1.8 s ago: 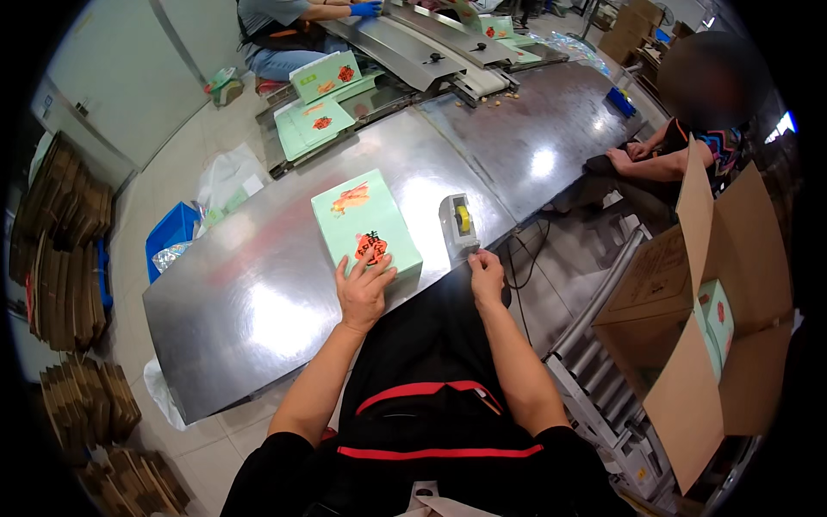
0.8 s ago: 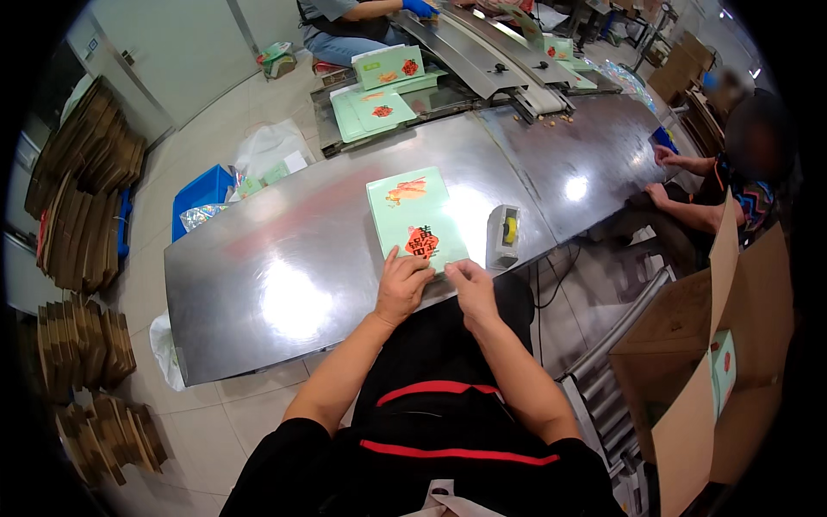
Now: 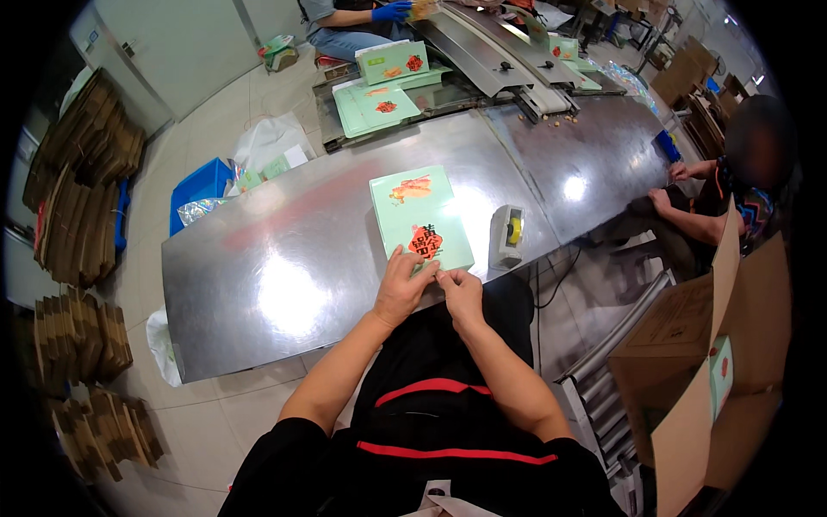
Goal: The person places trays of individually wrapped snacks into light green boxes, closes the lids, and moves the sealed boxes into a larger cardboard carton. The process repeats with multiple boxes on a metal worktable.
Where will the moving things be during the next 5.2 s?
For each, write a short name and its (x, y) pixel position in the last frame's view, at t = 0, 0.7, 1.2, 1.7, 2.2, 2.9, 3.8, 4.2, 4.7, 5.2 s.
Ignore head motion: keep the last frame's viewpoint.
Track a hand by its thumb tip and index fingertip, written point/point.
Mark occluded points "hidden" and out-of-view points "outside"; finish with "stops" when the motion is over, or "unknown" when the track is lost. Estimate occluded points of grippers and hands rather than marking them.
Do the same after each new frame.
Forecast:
light green snack box: (421, 222) (419, 224) (414, 223) (415, 233) (408, 257) hidden (731, 318) (723, 325) (721, 337) (721, 337)
light green snack box: (392, 62) (392, 62) (392, 62) (392, 62) (392, 62) (392, 62) (392, 62) (392, 62) (392, 62) (260, 255)
left hand: (429, 280)/(433, 264) (430, 279)/(432, 261) (432, 279)/(437, 261) (406, 226)/(405, 213) (364, 233)/(366, 229) unknown

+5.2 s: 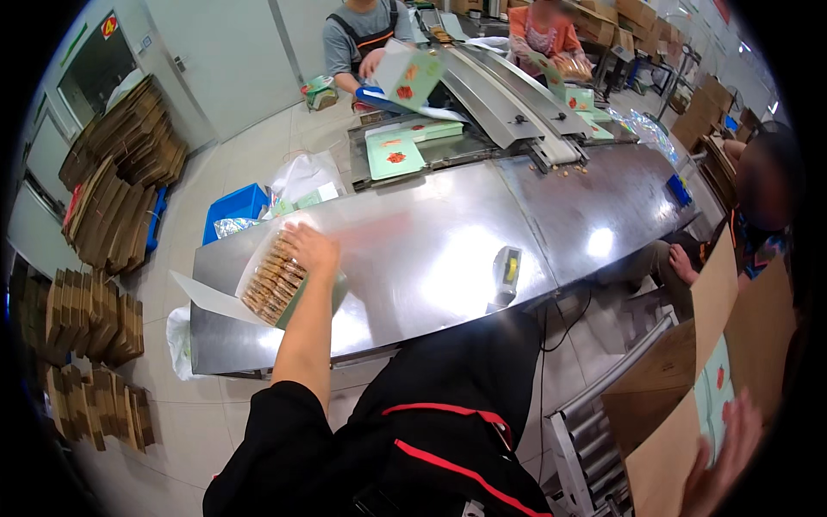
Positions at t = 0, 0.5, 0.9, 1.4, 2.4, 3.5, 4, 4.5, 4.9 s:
light green snack box: (284, 279) (345, 282) (362, 288) (388, 290) (402, 289) (402, 292) (405, 296) (400, 286) (376, 280)
left hand: (331, 241)/(301, 224) (366, 356)/(380, 337) (333, 277)/(326, 269) (357, 273)/(375, 277) (360, 252)/(361, 254) (363, 268)/(369, 277) (360, 279)/(377, 282) (354, 286)/(372, 289) (364, 301)/(371, 292)
right hand: (714, 434)/(737, 404) (498, 391)/(499, 365) (413, 264)/(429, 249) (447, 271)/(436, 270) (416, 248)/(424, 246) (422, 247)/(427, 262) (430, 271)/(437, 293) (428, 280)/(440, 283) (368, 292)/(371, 291)

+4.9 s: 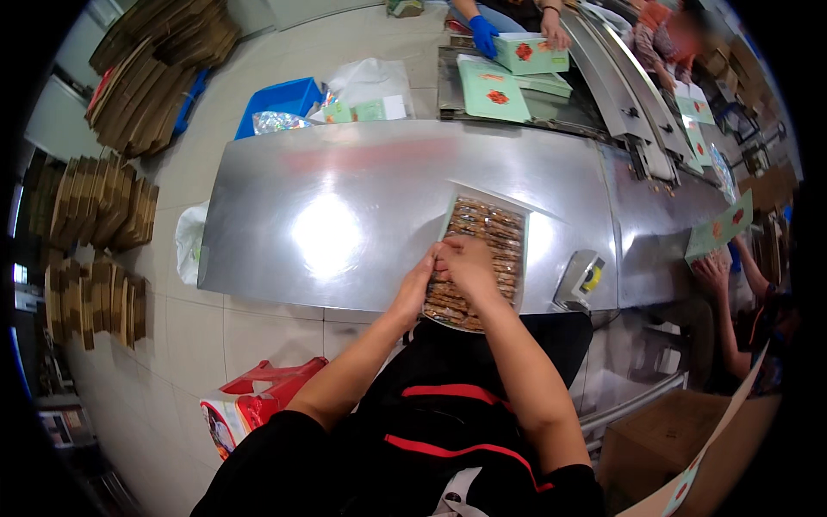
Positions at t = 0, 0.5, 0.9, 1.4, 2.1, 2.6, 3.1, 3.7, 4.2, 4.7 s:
light green snack box: (478, 261) (486, 260) (476, 264) (472, 260) (458, 263) (465, 265) (461, 263) (455, 261) (454, 269) (458, 283)
left hand: (430, 257)/(436, 243) (448, 262)/(443, 245) (429, 267)/(435, 257) (433, 267)/(436, 268) (406, 274)/(416, 274) (438, 212)/(448, 205) (429, 197)/(434, 197) (434, 197)/(437, 192) (433, 207)/(438, 204) (441, 208)/(444, 207)
right hand: (437, 247)/(439, 244) (446, 251)/(451, 237) (547, 266)/(548, 261) (513, 271)/(509, 285) (497, 291)/(496, 303) (513, 240)/(513, 241) (516, 222)/(513, 218) (499, 213)/(493, 204) (499, 216)/(491, 216) (501, 221)/(500, 221)

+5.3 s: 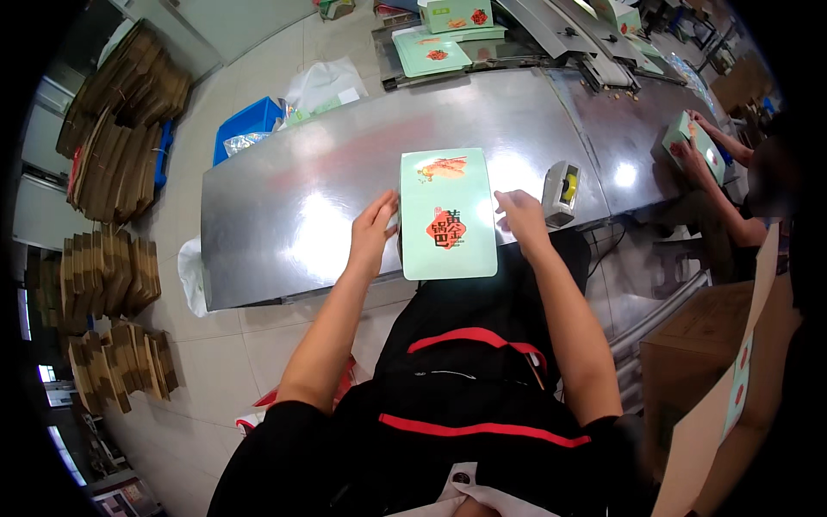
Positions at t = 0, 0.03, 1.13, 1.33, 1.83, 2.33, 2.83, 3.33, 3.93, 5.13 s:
left hand: (390, 204)/(386, 191) (389, 210)/(386, 196) (408, 249)/(406, 236) (391, 249)/(388, 227) (418, 249)/(417, 225) (406, 257)/(402, 247) (417, 262)/(415, 245) (413, 264)/(410, 215) (413, 265)/(413, 214) (458, 268)/(481, 251)
right hand: (496, 194)/(497, 197) (498, 201)/(497, 204) (496, 236)/(499, 222) (506, 247)/(502, 237) (492, 253)/(492, 229) (499, 258)/(496, 240) (504, 261)/(499, 245) (498, 265)/(492, 250) (497, 268)/(492, 252) (495, 262)/(498, 248)

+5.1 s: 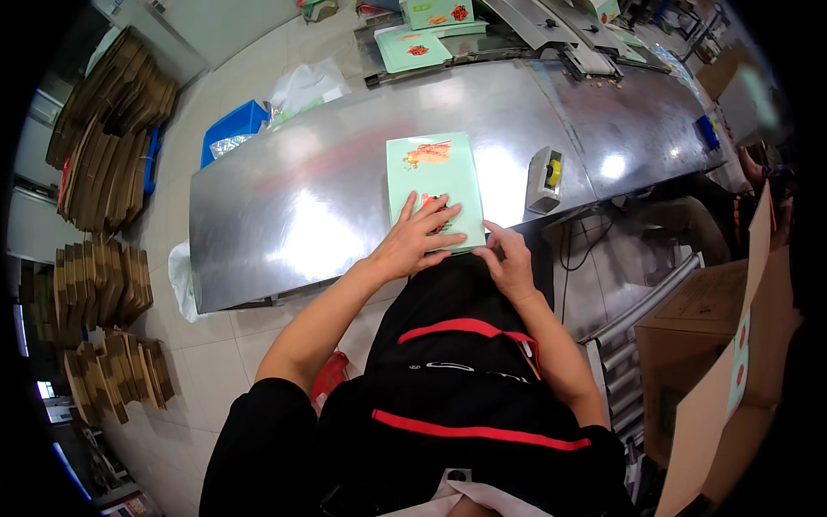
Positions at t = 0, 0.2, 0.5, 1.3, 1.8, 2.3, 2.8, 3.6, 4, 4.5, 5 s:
light green snack box: (434, 194) (434, 193) (434, 191) (429, 189) (430, 189) (431, 190) (440, 185) (441, 184) (446, 184) (453, 163) (456, 165)
left hand: (443, 257)/(465, 238) (442, 257)/(464, 239) (447, 256)/(471, 236) (440, 253)/(470, 246) (435, 262)/(463, 250) (425, 258)/(439, 250) (436, 250)/(443, 244) (439, 249)/(440, 243) (448, 246)/(446, 243) (458, 220)/(469, 213) (458, 219)/(469, 212)
right hand: (480, 248)/(482, 235) (486, 248)/(491, 245) (487, 248)/(491, 248) (472, 212)/(476, 196) (471, 217)/(477, 200) (472, 256)/(468, 241) (469, 254)/(464, 242) (472, 194)/(484, 177) (479, 185)/(485, 175) (503, 166)/(505, 157) (553, 183)/(548, 191)

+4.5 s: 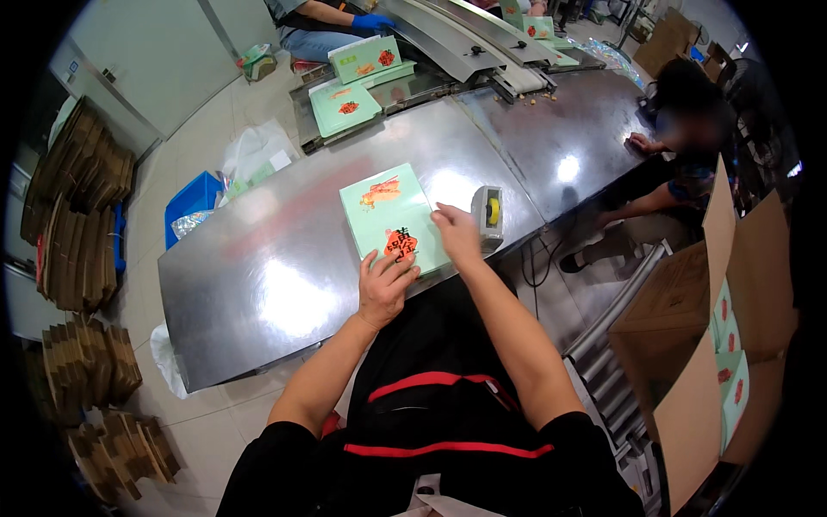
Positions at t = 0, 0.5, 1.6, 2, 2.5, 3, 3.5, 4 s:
right hand: (445, 215)/(446, 204) (499, 218)/(495, 226) (490, 262)/(490, 266) (436, 264)/(436, 272) (424, 266)/(427, 277) (426, 273)/(426, 279) (424, 271)/(428, 276) (426, 263)/(441, 280)

